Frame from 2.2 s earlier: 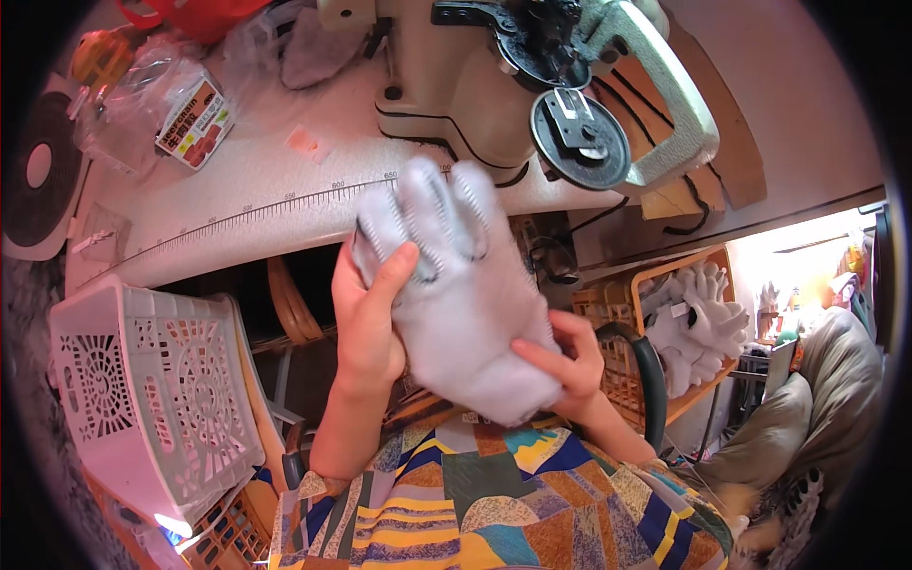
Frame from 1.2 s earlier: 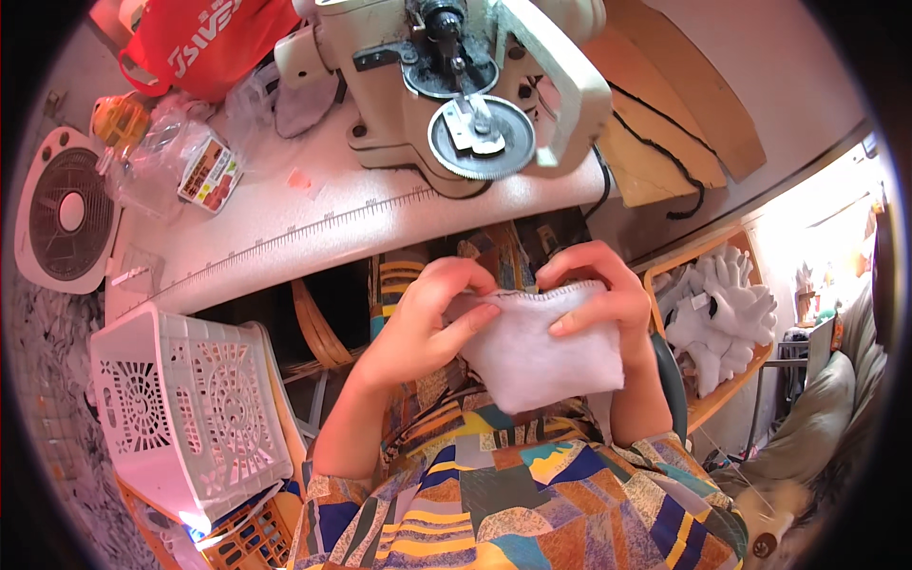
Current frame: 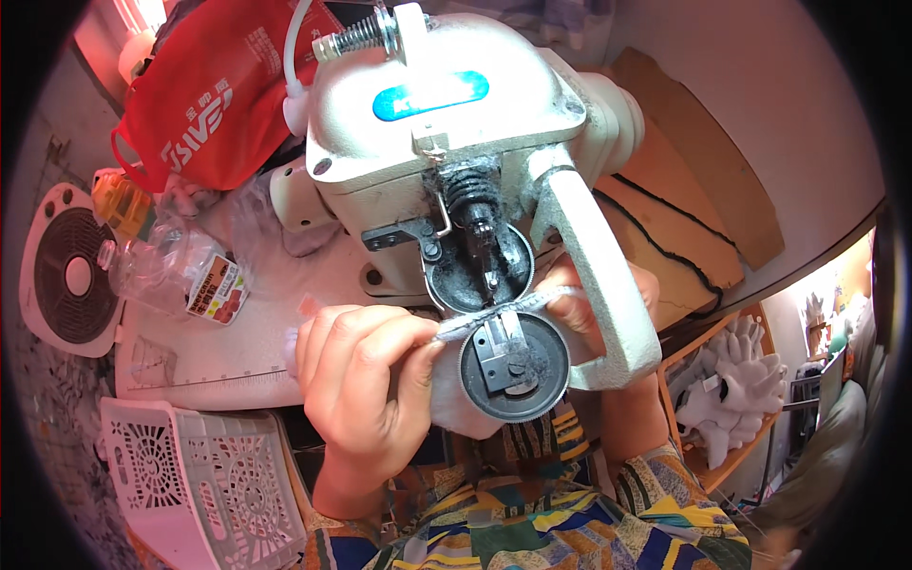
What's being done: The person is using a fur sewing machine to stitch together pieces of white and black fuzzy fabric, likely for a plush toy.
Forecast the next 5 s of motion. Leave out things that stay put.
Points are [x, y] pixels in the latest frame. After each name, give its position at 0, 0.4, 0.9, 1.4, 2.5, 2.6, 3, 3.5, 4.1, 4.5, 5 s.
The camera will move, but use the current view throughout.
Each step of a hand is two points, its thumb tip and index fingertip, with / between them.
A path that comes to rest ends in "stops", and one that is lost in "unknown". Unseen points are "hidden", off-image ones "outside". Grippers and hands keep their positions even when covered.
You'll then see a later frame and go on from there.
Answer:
white fuzzy glove with black inside: [453, 373] [451, 366] [450, 380] [499, 453] [540, 458] [531, 458] [502, 445] [496, 427] [521, 460] [497, 514] [511, 519]
left hand: [440, 337]/[424, 327] [417, 345]/[425, 337] [424, 349]/[422, 364] [432, 431]/[426, 430] [474, 467]/[477, 449] [482, 471]/[484, 451] [565, 493]/[566, 484] [490, 454]/[443, 452] [527, 517]/[536, 495] [446, 484]/[482, 474] [507, 569]/[501, 471]
right hand: [533, 315]/[539, 286] [588, 278]/[585, 264] [549, 311]/[554, 293] [581, 468]/[563, 395] [545, 484]/[574, 487] [547, 470]/[554, 462] [543, 436]/[551, 408] [528, 446]/[538, 444] [538, 439]/[540, 405] [555, 500]/[529, 463] [562, 460]/[534, 438]

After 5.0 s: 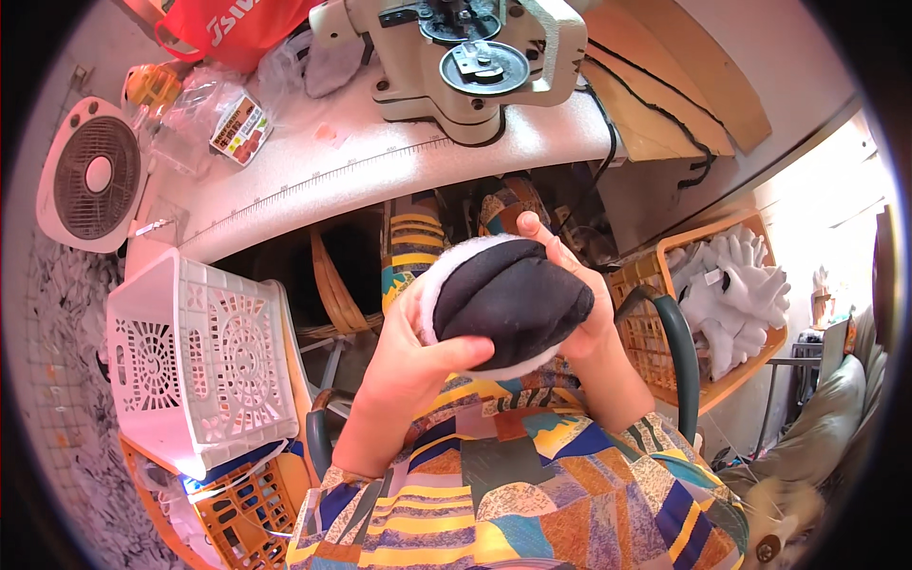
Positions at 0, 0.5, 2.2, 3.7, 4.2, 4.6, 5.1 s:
white fuzzy glove with black inside: [502, 306] [494, 323] [514, 295] [504, 296] [538, 284] [560, 308] [535, 302]
left hand: [494, 343]/[491, 249] [458, 341]/[467, 274] [504, 284]/[500, 261] [489, 264]/[485, 239] [534, 317]/[518, 292] [560, 345]/[558, 309] [526, 272]/[522, 243]
right hand: [553, 243]/[523, 219] [540, 246]/[504, 228] [569, 361]/[492, 216] [538, 339]/[493, 233] [545, 273]/[561, 243] [547, 268]/[558, 248] [592, 325]/[522, 218]

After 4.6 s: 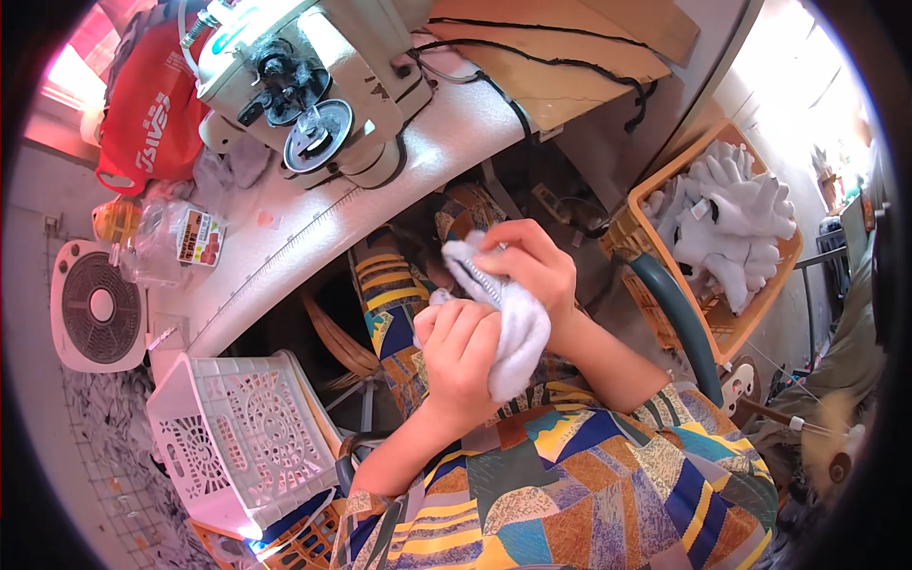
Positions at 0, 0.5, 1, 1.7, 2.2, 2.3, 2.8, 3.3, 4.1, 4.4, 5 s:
white fuzzy glove with black inside: [506, 316] [478, 319] [491, 296] [512, 293] [500, 303] [499, 306] [502, 311] [421, 269] [437, 286] [449, 303] [438, 299]
left hand: [522, 351]/[503, 319] [469, 289]/[458, 261] [484, 322]/[473, 304] [508, 316]/[499, 303] [488, 287]/[491, 257] [483, 295]/[486, 261] [494, 322]/[469, 278] [431, 282]/[414, 255] [458, 311]/[435, 292] [445, 275]/[441, 244] [496, 335]/[484, 320]
right hand: [482, 281]/[482, 259] [515, 338]/[441, 241] [493, 276]/[503, 243] [491, 257]/[500, 220] [530, 293]/[465, 219] [527, 284]/[462, 225] [508, 296]/[462, 238] [484, 285]/[452, 234] [441, 270]/[430, 201] [465, 303]/[434, 179] [464, 258]/[459, 200]

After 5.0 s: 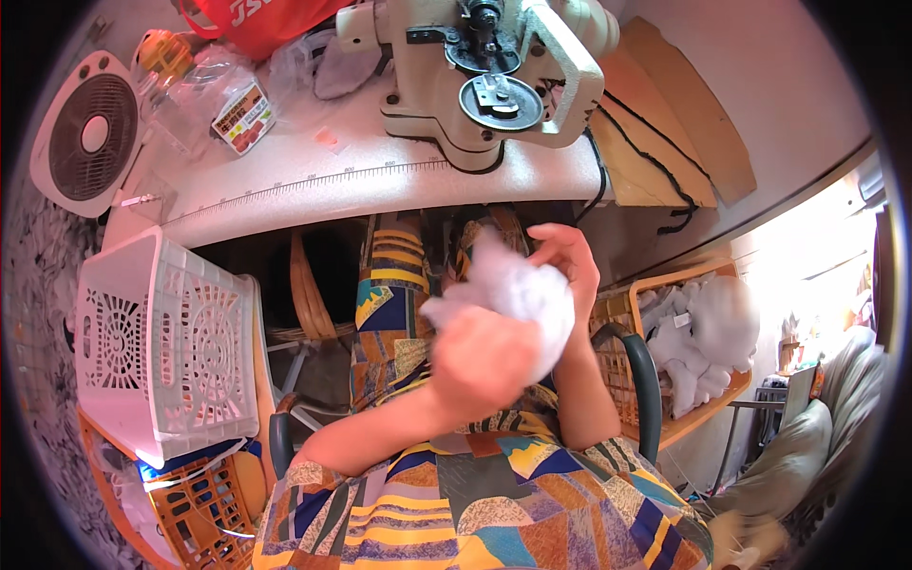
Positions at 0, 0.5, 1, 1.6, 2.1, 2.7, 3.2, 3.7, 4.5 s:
white fuzzy glove with black inside: [513, 296] [478, 256] [525, 258] [466, 290] [479, 295] [467, 303] [451, 282] [480, 293] [478, 296]
small white label with orange print: [329, 140] [329, 140] [329, 140] [329, 140] hidden hidden [574, 314] [497, 341] [504, 340]
left hand: [527, 349]/[529, 332] [524, 303]/[520, 259] [514, 302]/[523, 266] [506, 331]/[505, 322] [345, 149]/[338, 145] [441, 250]/[436, 248] [498, 349]/[488, 324] [448, 290]/[459, 262] [483, 299]/[473, 296]
right hand: [515, 272]/[534, 222] [512, 312]/[505, 287] [571, 280]/[547, 250] [531, 305]/[508, 294] [549, 336]/[533, 288] [513, 347]/[514, 320] [578, 318]/[565, 320] [497, 345]/[501, 335] [491, 300]/[499, 286]

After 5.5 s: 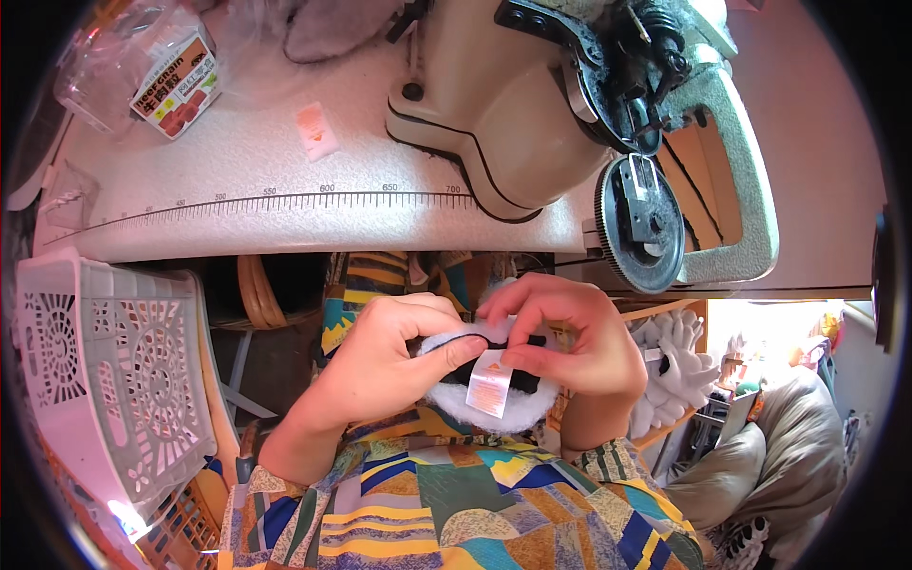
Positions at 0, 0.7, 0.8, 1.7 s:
white fuzzy glove with black inside: [489, 373] [498, 378] [499, 378] [512, 302]
small white label with orange print: [490, 383] [501, 385] [505, 382] [489, 293]
left hand: [479, 352]/[473, 344] [487, 349]/[483, 344] [489, 353]/[485, 343] [483, 258]/[484, 246]
right hand: [510, 365]/[520, 354] [508, 362]/[519, 349] [511, 359]/[520, 348] [549, 271]/[556, 240]

